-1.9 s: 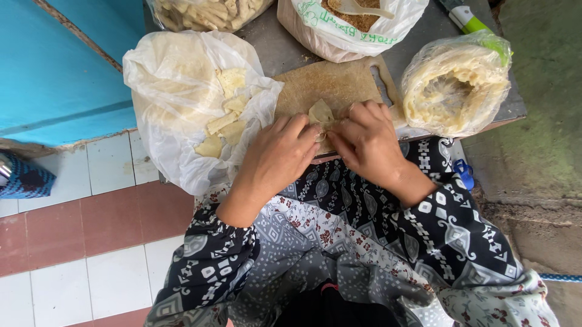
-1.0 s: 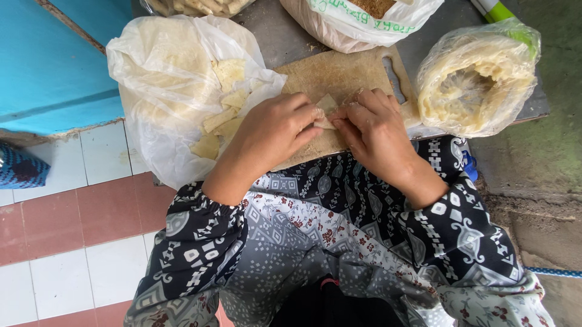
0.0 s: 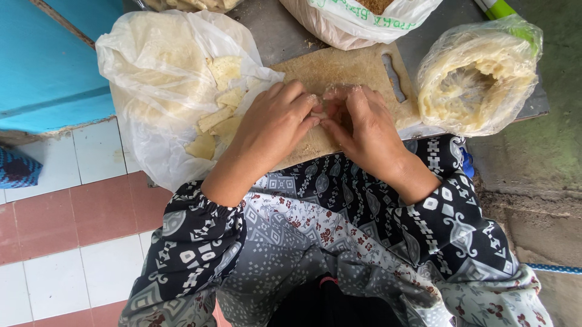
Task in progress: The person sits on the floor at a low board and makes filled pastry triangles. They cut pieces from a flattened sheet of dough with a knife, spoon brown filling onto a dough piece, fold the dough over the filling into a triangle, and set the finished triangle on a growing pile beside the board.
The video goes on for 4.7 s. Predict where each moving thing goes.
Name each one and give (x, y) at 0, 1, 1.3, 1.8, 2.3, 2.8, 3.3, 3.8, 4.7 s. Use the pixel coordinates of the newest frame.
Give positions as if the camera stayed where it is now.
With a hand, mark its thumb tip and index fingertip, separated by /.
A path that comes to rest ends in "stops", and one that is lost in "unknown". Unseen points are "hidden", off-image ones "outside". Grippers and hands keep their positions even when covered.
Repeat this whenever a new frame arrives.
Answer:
small dough wrapper: (320, 114) (326, 102) (320, 98) (347, 42) hidden hidden hidden hidden hidden
small dough wrapper: (215, 119) (215, 119) (215, 119) (215, 119) (217, 98) (225, 104) (279, 63) (332, 99) (328, 118)
torn dough piece: (226, 128) (226, 128) (226, 128) (226, 128) (226, 128) (239, 95) (336, 66) (348, 61) (373, 50)
left hand: (315, 122)/(311, 107) (317, 122)/(312, 78) (300, 108)/(290, 53) (175, 138)/(140, 92) (217, 114)/(210, 102) (218, 106)/(217, 99) (264, 76)/(269, 66) (320, 84)/(320, 77) (307, 123)/(306, 114)
right hand: (326, 124)/(332, 97) (337, 117)/(342, 71) (330, 105)/(336, 57) (323, 26)/outside unknown

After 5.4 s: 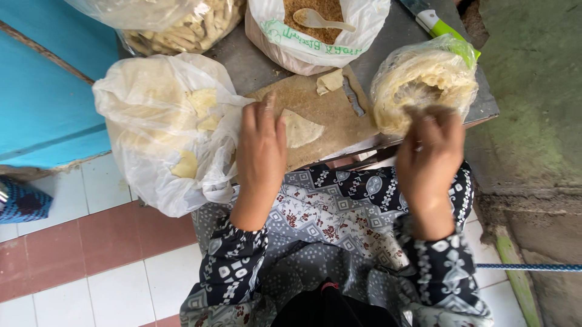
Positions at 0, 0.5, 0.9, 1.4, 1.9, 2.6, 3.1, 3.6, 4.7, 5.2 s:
small dough wrapper: (299, 129) (299, 129) (299, 129) (285, 128) (288, 128) (290, 126) (290, 126) (290, 126) (288, 124) (286, 117)
plastic spoon: (320, 21) (320, 21) (320, 21) (320, 21) (320, 21) (329, 15) (328, 18) (309, 1) (310, 117) (296, 129)
left hand: (284, 120)/(271, 94) (288, 137)/(278, 132) (292, 134)/(281, 132) (283, 132)/(269, 117) (279, 131)/(272, 129) (277, 131)/(273, 132) (276, 133)/(271, 133) (276, 136)/(270, 135) (275, 136)/(270, 126) (272, 134)/(266, 119)
right hand: (413, 129)/(402, 109) (430, 107)/(413, 95) (445, 100)/(422, 93) (311, 133)/(290, 112) (323, 130)/(289, 110) (359, 21)/(358, 4) (354, 28)/(358, 19) outside (343, 112)/(340, 108) (335, 166)/(315, 146)

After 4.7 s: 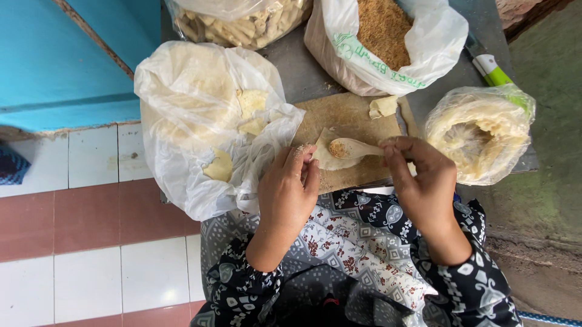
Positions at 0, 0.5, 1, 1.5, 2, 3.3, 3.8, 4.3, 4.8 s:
small dough wrapper: (335, 153) (338, 147) (338, 150) (334, 150) (327, 147) (331, 148) (327, 144) (325, 141) (325, 146)
plastic spoon: (356, 149) (344, 160) (397, 33) (390, 40) stops
left hand: (315, 161)/(312, 149) (314, 159)/(313, 144) (323, 155)/(320, 141) (323, 162)/(322, 153) (325, 161)/(319, 150) (323, 164)/(324, 154) (323, 164)/(319, 155) (322, 156)/(318, 148) (316, 146)/(311, 140)
right hand: (390, 150)/(386, 144) (373, 203)/(360, 180) (420, 55)/(397, 38) (357, 154)/(362, 149) (336, 152)/(339, 139) (352, 173)/(344, 157) (338, 155)/(344, 151) (333, 153)/(338, 146) (332, 147)/(334, 136)

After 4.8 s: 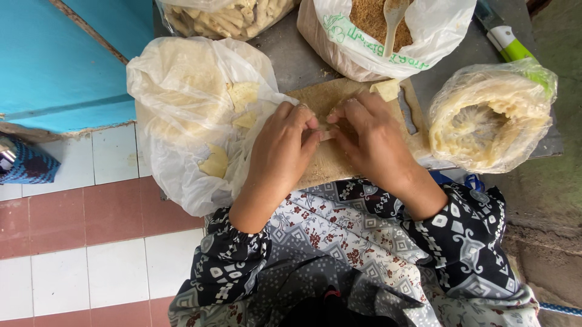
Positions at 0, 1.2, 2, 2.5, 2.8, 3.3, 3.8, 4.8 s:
small dough wrapper: (326, 134) (317, 124) (329, 76) hidden hidden hidden hidden hidden
bunch of dough scraps: (243, 103) (243, 103) (243, 103) (243, 103) (243, 103) (243, 88) (279, 61) (301, 100)
plain white plastic bag: (205, 120) (205, 120) (205, 120) (205, 120) (205, 120) (201, 103) (200, 107) (181, 120)
left hand: (318, 134)/(311, 128) (201, 96)/(174, 77) (104, 128)/(78, 120) (195, 116)/(144, 84) (179, 110)/(149, 87) (245, 175)/(226, 147) (222, 168)/(216, 162) (89, 159)/(79, 151)
right hand: (335, 135)/(336, 123) (333, 148)/(318, 102) (311, 56)/(293, 19) unknown

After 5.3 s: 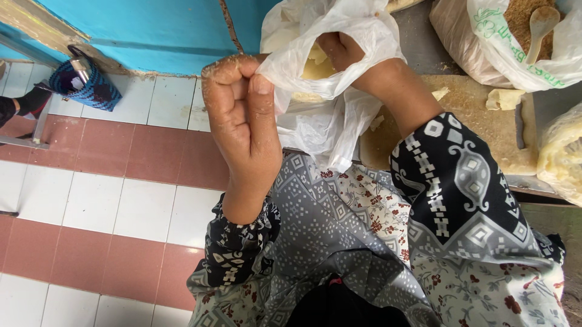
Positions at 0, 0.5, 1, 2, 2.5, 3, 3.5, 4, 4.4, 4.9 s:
torn dough piece: (505, 99) (505, 99) (505, 99) (505, 99) (505, 99) (505, 99) (505, 99) (507, 111) (378, 94) hidden
bunch of dough scraps: (439, 94) (439, 94) (439, 94) (439, 94) (384, 130) (350, 111) (358, 100) (366, 92) stops
plain white plastic bag: (327, 77) (327, 80) (330, 71) (333, 95) stops
round stack of dough sheets: (314, 68) (307, 74) (317, 86) outside (553, 296) (538, 286) (541, 302) (534, 309) (552, 281) (445, 126)
left hand: (259, 84)/(255, 76) (251, 79)/(245, 68) (260, 61)/(287, 47) (399, 167)/(431, 135) (373, 131)/(384, 116) (341, 119)/(348, 89) (359, 82)/(369, 64) (491, 109)/(479, 94) (361, 88)/(371, 72) (395, 110)/(406, 112)
right hand: (319, 38)/(318, 34) (313, 74)/(304, 51) (311, 65)/(315, 50) outside outside/(576, 294) (574, 296)/(567, 280) (575, 312)/(564, 297) (573, 323)/(560, 305) outside/(573, 272) (438, 167)/(429, 133)

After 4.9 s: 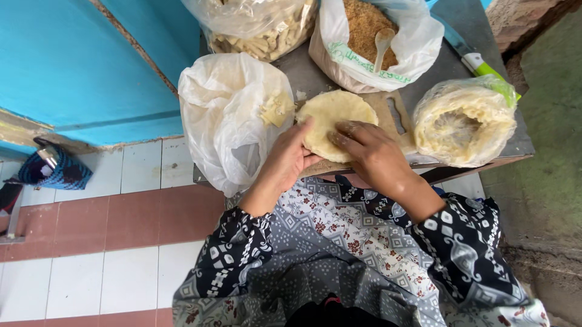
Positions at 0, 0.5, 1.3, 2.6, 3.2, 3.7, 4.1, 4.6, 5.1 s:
round stack of dough sheets: (336, 124) (342, 123) (339, 131) (335, 135) stops
green-handled knife: (473, 62) (473, 68) (543, 125) (343, 147) (344, 147) (338, 141) (353, 167) (341, 149) (354, 182)
left hand: (304, 122)/(319, 122) (322, 129)/(321, 116) (329, 135)/(310, 114) (306, 115)/(301, 101) (321, 130)/(311, 104) (323, 129)/(312, 106) (324, 128)/(311, 104) (332, 153)/(318, 124) (332, 154)/(318, 125)
right hand: (349, 158)/(329, 133) (478, 57)/(493, 26) (515, 158)/(527, 133) (353, 183)/(350, 146) (351, 170)/(345, 136) (347, 172)/(343, 138) (363, 204)/(361, 172) (350, 181)/(348, 148) (364, 217)/(359, 177)

